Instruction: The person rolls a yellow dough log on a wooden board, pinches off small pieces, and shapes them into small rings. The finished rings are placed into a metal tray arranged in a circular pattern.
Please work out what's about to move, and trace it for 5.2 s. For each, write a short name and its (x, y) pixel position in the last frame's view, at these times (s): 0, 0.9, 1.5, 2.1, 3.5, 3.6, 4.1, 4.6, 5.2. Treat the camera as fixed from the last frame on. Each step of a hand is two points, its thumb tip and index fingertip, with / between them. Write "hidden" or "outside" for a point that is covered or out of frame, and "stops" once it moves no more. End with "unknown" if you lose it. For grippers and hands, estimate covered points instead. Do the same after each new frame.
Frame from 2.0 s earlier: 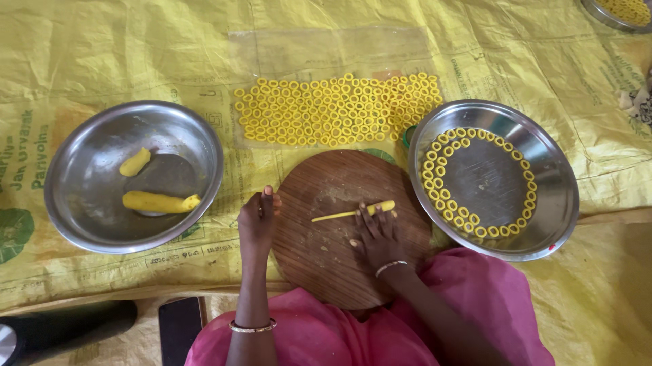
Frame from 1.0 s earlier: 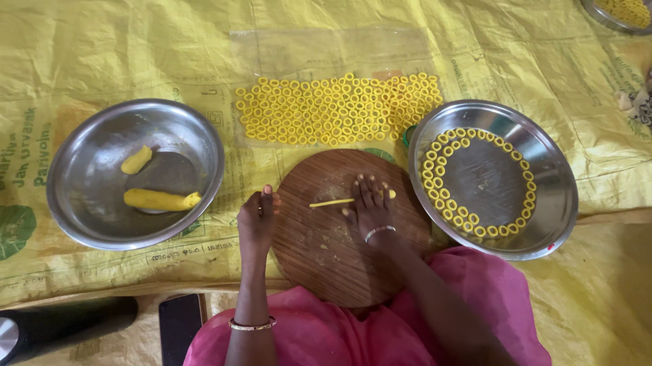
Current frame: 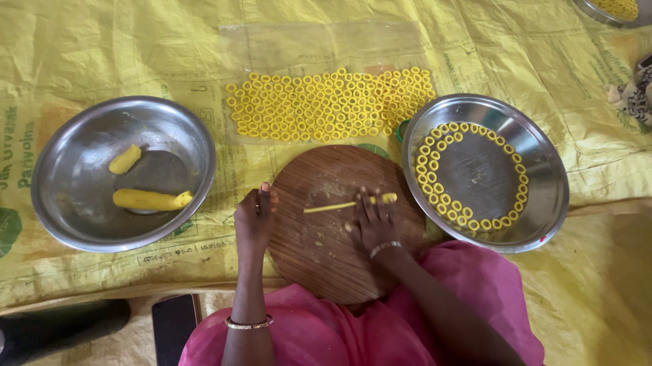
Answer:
thin yellow dough log: (352, 204) (355, 208) (358, 210) (356, 197) (374, 196) (373, 196) (376, 195) (380, 193) (383, 193)
left hand: (266, 187)/(273, 199) (263, 188)/(270, 197) (262, 187)/(270, 197) (269, 198)/(269, 207) (329, 207)/(322, 204) (332, 206)/(325, 203) (332, 205)/(332, 212) (334, 205)/(335, 206) (341, 207)/(340, 207)
right hand: (348, 226)/(360, 196) (355, 236)/(366, 203) (359, 242)/(369, 207) (388, 200)/(376, 181) (351, 223)/(346, 212) (348, 224)/(345, 213) (351, 224)/(347, 217) (356, 213)/(353, 199) (353, 211)/(352, 203)

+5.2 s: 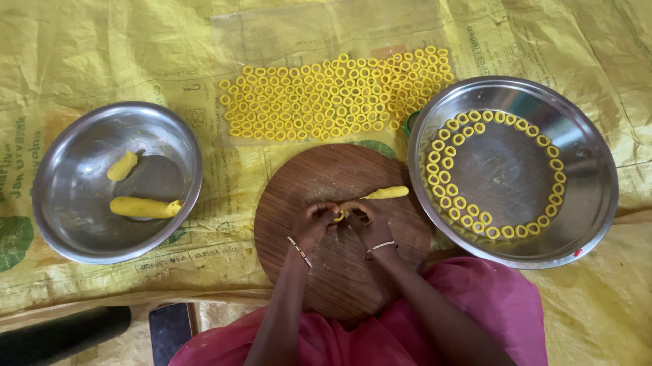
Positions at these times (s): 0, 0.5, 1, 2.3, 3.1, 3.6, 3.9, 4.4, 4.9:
small yellow dough ring: (338, 215) (339, 212) (322, 208) (339, 212) (336, 212) (303, 212) (296, 207) stops
left hand: (336, 208)/(336, 207) (336, 213)/(334, 202) (320, 201)/(320, 196) (334, 207)/(333, 196) (331, 205)/(332, 198) (303, 205)/(300, 203) (303, 203)/(302, 198) (348, 198)/(357, 205) (358, 199)/(356, 198)
right hand: (345, 215)/(343, 206) (349, 216)/(343, 202) (346, 219)/(340, 210) (348, 206)/(343, 201) (347, 207)/(343, 201) (349, 205)/(347, 205) (339, 225)/(335, 212) (368, 224)/(367, 216) (375, 201)/(377, 194)

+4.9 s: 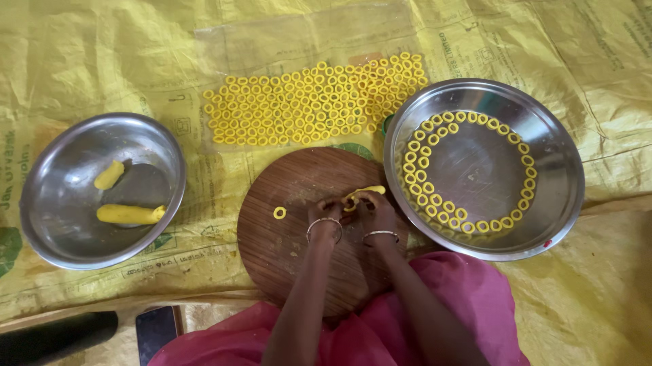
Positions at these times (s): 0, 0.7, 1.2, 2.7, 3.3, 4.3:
small yellow dough ring: (349, 203) (346, 204) (351, 201) (327, 219) (324, 218) (334, 209)
left hand: (343, 200)/(341, 199) (345, 201)/(343, 197) (341, 205)/(338, 199) (314, 217)/(319, 211) (319, 217)/(318, 210) (319, 215)/(312, 202)
right hand: (357, 201)/(359, 194) (356, 206)/(355, 196) (360, 207)/(354, 192) (336, 213)/(330, 208) (333, 217)/(328, 206) (338, 215)/(341, 203)

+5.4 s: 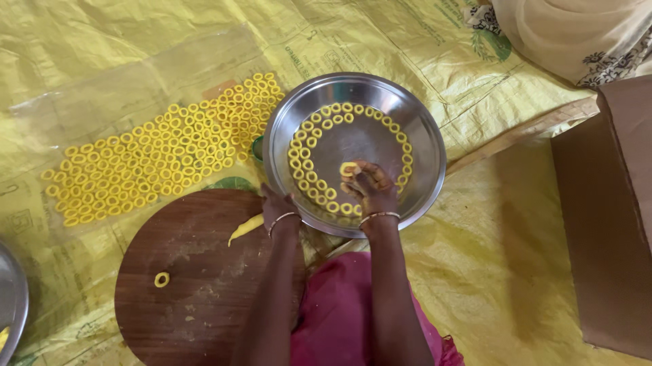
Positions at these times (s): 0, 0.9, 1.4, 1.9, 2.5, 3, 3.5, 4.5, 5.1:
small yellow dough ring: (162, 280) (162, 280) (162, 280) (162, 280) (162, 280) (163, 284) (198, 264) hidden hidden
small yellow dough ring: (348, 169) (331, 165) (328, 148) (330, 147) hidden hidden hidden hidden hidden
left hand: (292, 201)/(271, 194) (317, 211)/(279, 196) (281, 237)/(267, 219) (193, 301)/(186, 288) (147, 288)/(143, 280) (158, 283)/(153, 279) (195, 266)/(190, 257) (193, 264)/(195, 257) (190, 263)/(195, 256)
right hand: (357, 171)/(357, 166) (330, 166)/(334, 161) (323, 147)/(326, 144) (329, 147)/(327, 146) (326, 143)/(327, 139) (218, 256)/(212, 250) (210, 259)/(205, 252) (327, 159)/(328, 156) (332, 166)/(331, 161)

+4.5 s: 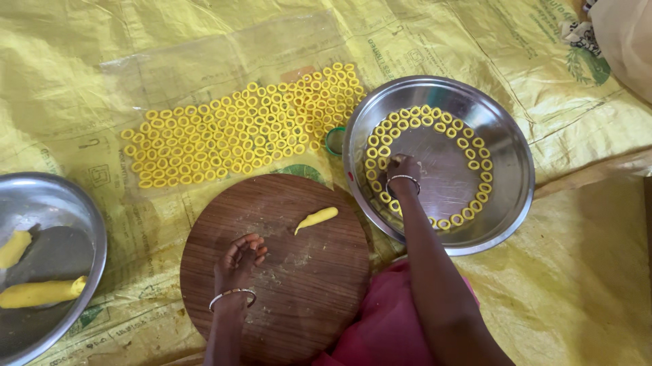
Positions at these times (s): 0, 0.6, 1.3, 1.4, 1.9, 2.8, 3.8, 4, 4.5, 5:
thin yellow dough log: (317, 218) (317, 218) (317, 218) (317, 218) (313, 217) (280, 256) (271, 263) (263, 240) (257, 272) (259, 240)
left hand: (256, 244)/(256, 237) (255, 242)/(258, 236) (254, 242)/(258, 236) (254, 242)/(258, 235) (241, 244)/(245, 236) (161, 283)/(168, 270) (185, 262)/(192, 254) stops
right hand: (392, 160)/(393, 156) (395, 168)/(395, 162) (387, 169)/(387, 159) (387, 166)/(386, 158) (321, 220)/(316, 204) (262, 286)/(263, 250) (257, 312)/(254, 275) (234, 265)/(226, 229) (251, 307)/(250, 270) (223, 273)/(218, 237)

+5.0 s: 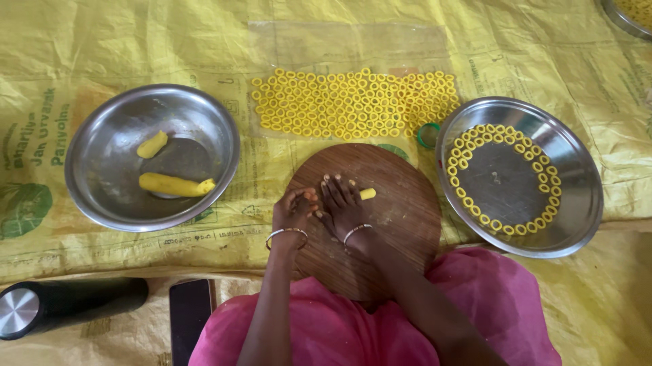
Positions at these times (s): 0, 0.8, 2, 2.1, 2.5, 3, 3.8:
thin yellow dough log: (359, 195) (364, 216) (363, 206) (363, 202) (364, 207) (366, 208) (368, 213)
left hand: (309, 193)/(311, 191) (309, 194)/(313, 192) (311, 196)/(314, 192) (306, 199)/(305, 191) (207, 291)/(186, 271) (176, 300)/(165, 296) (190, 298)/(173, 288)
right hand: (322, 215)/(325, 185) (333, 251)/(335, 220) (333, 228)/(341, 198) (332, 217)/(339, 188) (338, 230)/(343, 201) (341, 232)/(346, 204) (346, 239)/(349, 210)

